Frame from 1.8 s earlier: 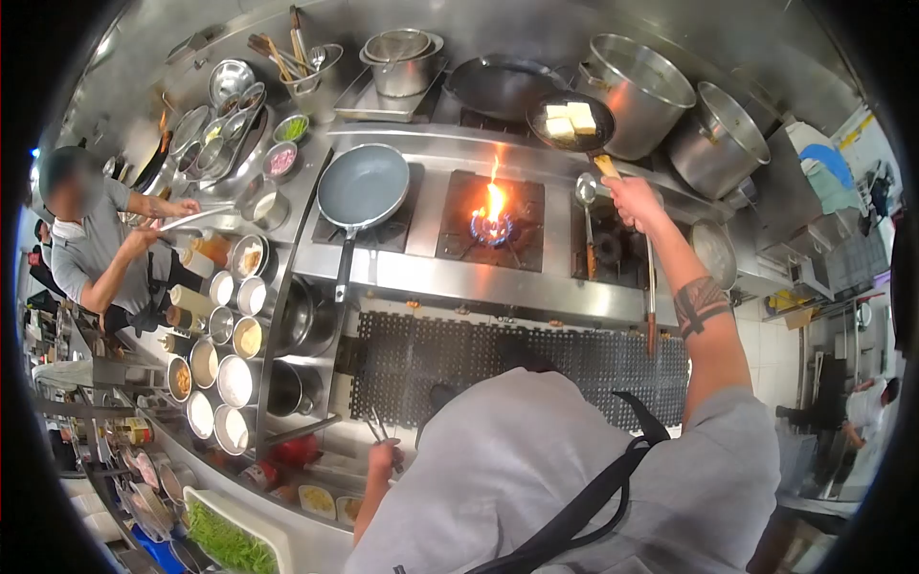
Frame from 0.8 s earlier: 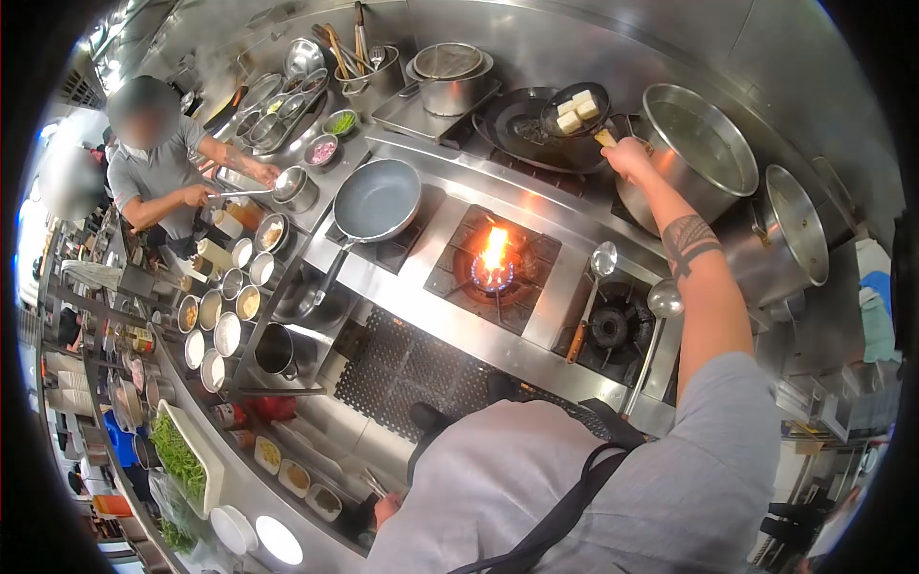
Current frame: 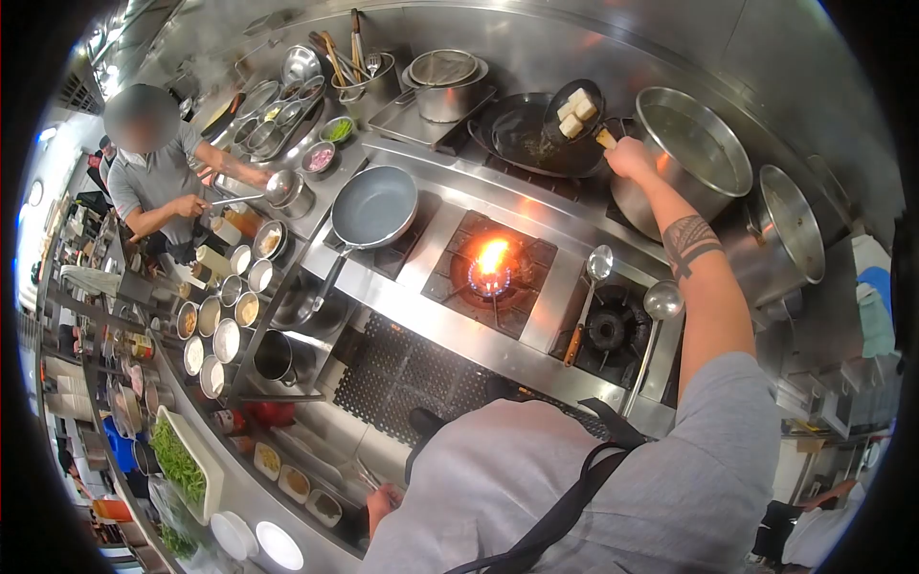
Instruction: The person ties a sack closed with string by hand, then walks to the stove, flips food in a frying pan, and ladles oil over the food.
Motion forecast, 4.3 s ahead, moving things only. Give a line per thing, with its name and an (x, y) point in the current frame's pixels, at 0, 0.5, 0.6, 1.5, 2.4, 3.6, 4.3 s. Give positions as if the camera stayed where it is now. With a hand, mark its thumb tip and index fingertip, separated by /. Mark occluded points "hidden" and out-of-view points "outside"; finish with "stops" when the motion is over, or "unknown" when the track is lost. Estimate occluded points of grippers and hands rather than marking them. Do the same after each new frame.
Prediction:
small black frying pan with wooden handle: (576, 113) (573, 113) (575, 116) (509, 283) (478, 275) (481, 281) (468, 279)
metal tongs: (369, 478) (363, 467) (364, 466) (326, 430) (316, 440) (321, 439) (428, 356)
tofu pieces: (576, 112) (573, 113) (573, 114) (505, 281) (477, 272) (481, 278) (467, 275)
left hand: (392, 487)/(389, 487) (388, 479)/(383, 480) (386, 479)/(382, 479) (340, 447)/(339, 451) (331, 461)/(329, 461) (336, 461)/(333, 461) (441, 368)/(461, 377)
right hand: (612, 153)/(621, 154) (607, 157)/(620, 163) (601, 164)/(612, 173) (517, 348)/(522, 359) (483, 332)/(486, 344) (484, 338)/(485, 352) (452, 395)/(457, 376)

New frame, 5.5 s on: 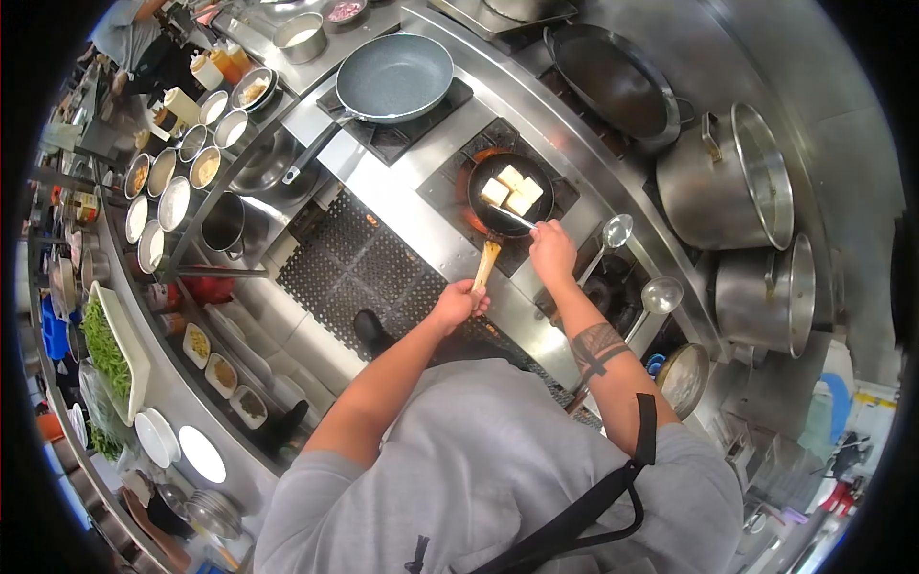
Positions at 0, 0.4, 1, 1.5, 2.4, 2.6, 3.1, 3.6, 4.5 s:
small black frying pan with wooden handle: (510, 195) (508, 196) (506, 195) (503, 192) (506, 191) (502, 191) (473, 206) (466, 242) (467, 225)
metal tongs: (513, 217) (511, 218) (528, 219) (559, 187) (539, 178) (535, 180) (553, 182) (421, 254) (250, 458)
tofu pieces: (511, 189) (511, 190) (509, 188) (506, 186) (506, 186) (504, 187) (471, 204) (462, 241) (468, 221)
left hand: (484, 288)/(488, 292) (484, 288)/(487, 292) (482, 290)/(486, 293) (475, 282)/(481, 283) (479, 284)/(484, 289) (478, 285)/(484, 285) (451, 308)/(448, 307) (335, 412)/(341, 398) (277, 456)/(280, 453)
right hand: (536, 231)/(538, 230) (534, 234)/(535, 234) (550, 236)/(553, 234) (577, 208)/(581, 206) (563, 190)/(564, 190) (555, 193)/(556, 193) (572, 205)/(582, 197) (447, 278)/(448, 282) (459, 312)/(480, 319)

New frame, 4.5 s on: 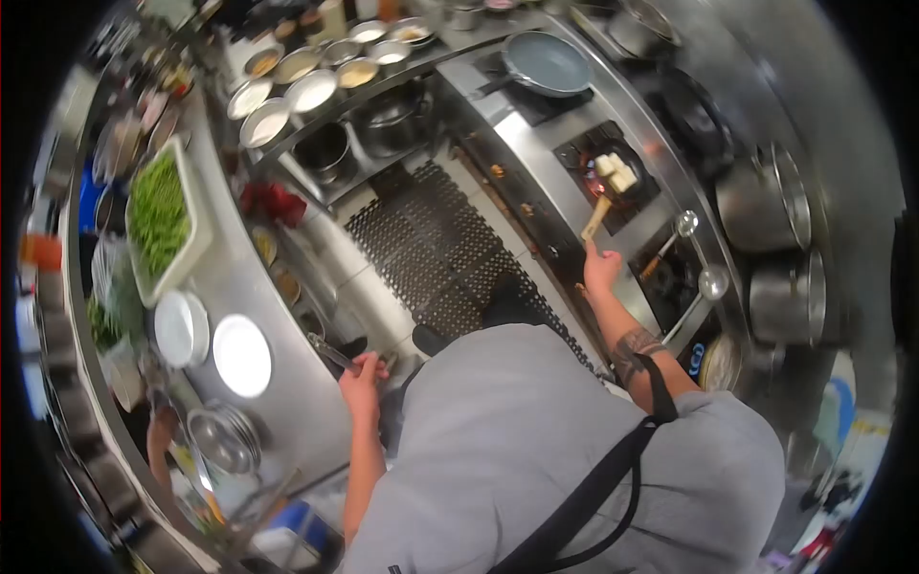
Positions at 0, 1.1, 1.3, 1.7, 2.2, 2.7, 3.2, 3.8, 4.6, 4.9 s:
small black frying pan with wooden handle: (613, 174) (684, 166) (702, 148) (724, 129) (734, 125) (723, 113) (722, 113) (714, 105) (723, 106) (721, 111)
metal tongs: (333, 354) (395, 298) (399, 288) (454, 279) (475, 284) (462, 306) (464, 311) (469, 305) (460, 305) (479, 298)
tofu pieces: (615, 171) (682, 167) (700, 150) (722, 131) (735, 124) (725, 113) stops
left hand: (374, 355)/(374, 355) (422, 324)/(419, 325) (425, 314)/(421, 315) (471, 307)/(464, 312) (494, 313)/(488, 318) (482, 339)/(475, 343) (482, 342)/(474, 347) (485, 333)/(481, 344) (470, 340)/(464, 343) (490, 331)/(483, 340)
right hand: (590, 242)/(602, 254) (666, 225)/(670, 236) (693, 209)/(699, 221) (713, 174)/(720, 185) (729, 166)/(736, 177) (725, 159)/(733, 171) (740, 142)/(737, 158) (729, 137)/(726, 145) (735, 139)/(733, 153) (738, 137)/(738, 152)

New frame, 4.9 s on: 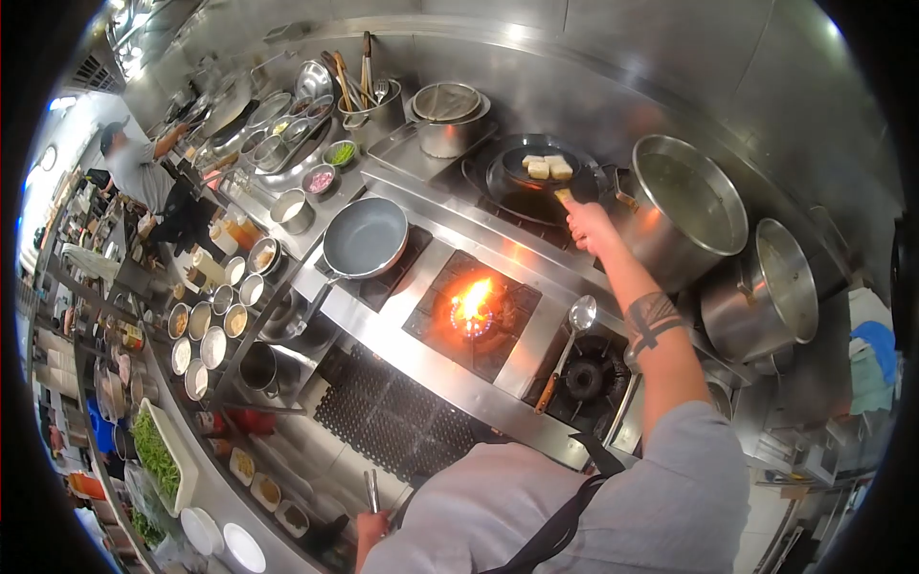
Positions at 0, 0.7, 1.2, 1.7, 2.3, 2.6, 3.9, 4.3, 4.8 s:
small black frying pan with wooden handle: (543, 168) (545, 102) (559, 184) (552, 238) (491, 333) (479, 329) (474, 310) stops
metal tongs: (372, 491) (369, 488) (369, 509) (358, 501) (338, 528) (340, 515) (314, 476) (318, 484) (361, 502)
small steel ladle with wooden handle: (567, 347) (567, 347) (567, 347) (567, 347) (567, 347) (567, 347) (588, 359) (589, 241) (576, 215)
tofu pieces: (546, 166) (545, 98) (553, 180) (546, 235) (488, 330) (476, 326) (472, 304) stops
left hand: (390, 514)/(387, 521) (387, 517)/(385, 515) (381, 533)/(382, 530) (371, 522)/(369, 526) (351, 547)/(347, 552) (349, 535)/(346, 539) (320, 496)/(317, 504) (326, 506)/(323, 508) (378, 521)/(376, 524)
right hand: (566, 194)/(575, 215) (578, 141)/(586, 171) (581, 245)/(582, 268) (577, 321)/(577, 344) (478, 430)/(486, 433) (463, 414)/(468, 416) (562, 405)/(569, 403) (596, 294)/(605, 292) (597, 242)/(602, 240)

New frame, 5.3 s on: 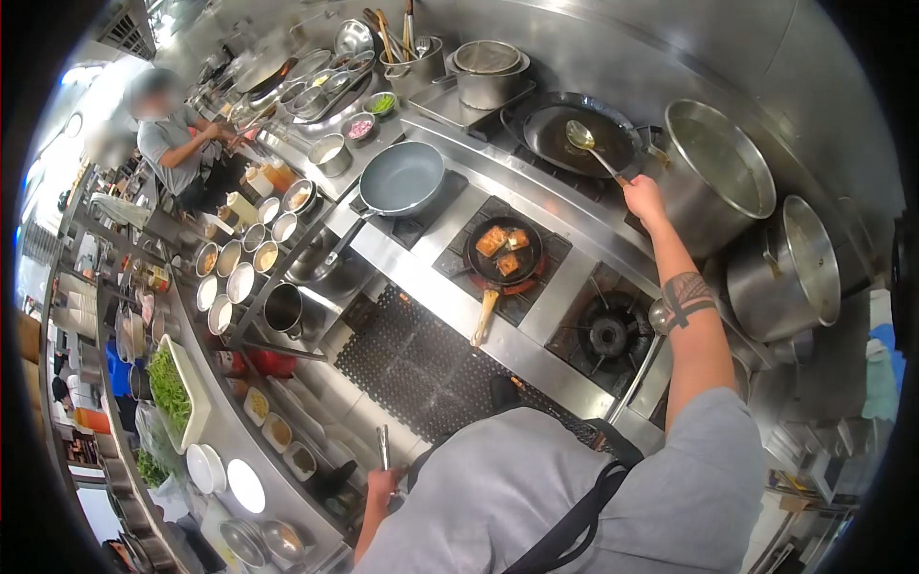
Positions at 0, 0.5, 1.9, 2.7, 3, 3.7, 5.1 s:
metal tongs: (383, 448) (378, 467) (385, 449) (373, 470) (368, 486) (398, 430) (387, 459)
small steel ladle with wooden handle: (602, 159) (563, 197) (590, 159) (568, 185) (537, 265) (532, 276) (592, 302)
left hand: (399, 472)/(396, 477) (389, 488)/(388, 493) (398, 469)/(395, 474) (385, 491)/(381, 494) (381, 506)/(377, 509) (397, 456)/(398, 454) (392, 480)/(390, 481)
right hand: (630, 187)/(630, 188) (598, 236)/(602, 233) (618, 180)/(620, 184) (603, 228)/(605, 224) (564, 299)/(568, 293) (549, 331)/(557, 326) (592, 456)/(611, 456)

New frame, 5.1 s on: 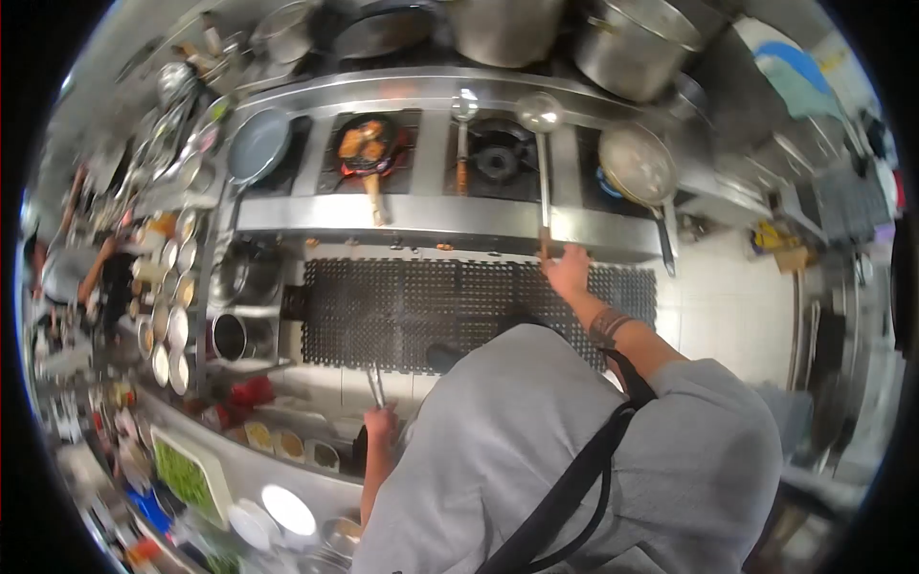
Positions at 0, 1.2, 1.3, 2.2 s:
metal tongs: (376, 387) outside outside outside
left hand: (393, 405)/(393, 409) outside outside outside
right hand: (547, 259)/(565, 250) (537, 240)/(539, 238) (539, 242)/(543, 239) (549, 239)/(549, 243)

